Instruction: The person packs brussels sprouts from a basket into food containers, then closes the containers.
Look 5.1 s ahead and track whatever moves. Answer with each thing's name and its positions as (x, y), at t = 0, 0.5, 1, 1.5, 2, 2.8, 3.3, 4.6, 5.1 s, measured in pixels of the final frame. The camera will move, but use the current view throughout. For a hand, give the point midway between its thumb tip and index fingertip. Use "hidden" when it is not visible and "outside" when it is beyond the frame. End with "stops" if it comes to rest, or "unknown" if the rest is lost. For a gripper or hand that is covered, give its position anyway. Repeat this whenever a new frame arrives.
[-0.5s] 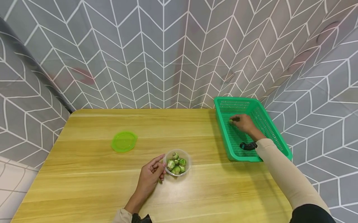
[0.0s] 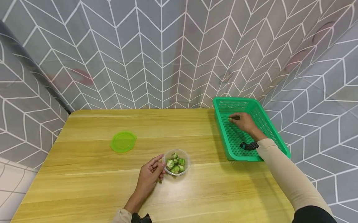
small brussels sprout: (230, 119) (230, 118) (228, 116) (223, 116) (211, 122) (192, 136) (184, 146) (175, 160) hidden
right hand: (230, 119) (230, 118) (227, 116) (222, 117) (210, 123) (191, 138) (182, 147) (173, 164) (172, 163)

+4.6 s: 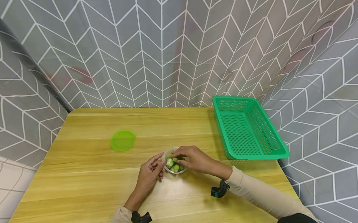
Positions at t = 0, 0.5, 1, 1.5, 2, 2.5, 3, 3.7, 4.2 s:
round green plastic lid: (123, 140) (123, 140) (123, 140) (123, 140) (121, 141) (128, 138) (150, 138) (179, 158) (178, 159)
left hand: (163, 159) (162, 159) (129, 142) (102, 132) (108, 137) (113, 135) (136, 136) (166, 155) (165, 156)
right hand: (173, 162) (172, 162) (152, 141) (136, 138) (130, 140) (137, 132) (159, 132) (186, 151) (186, 154)

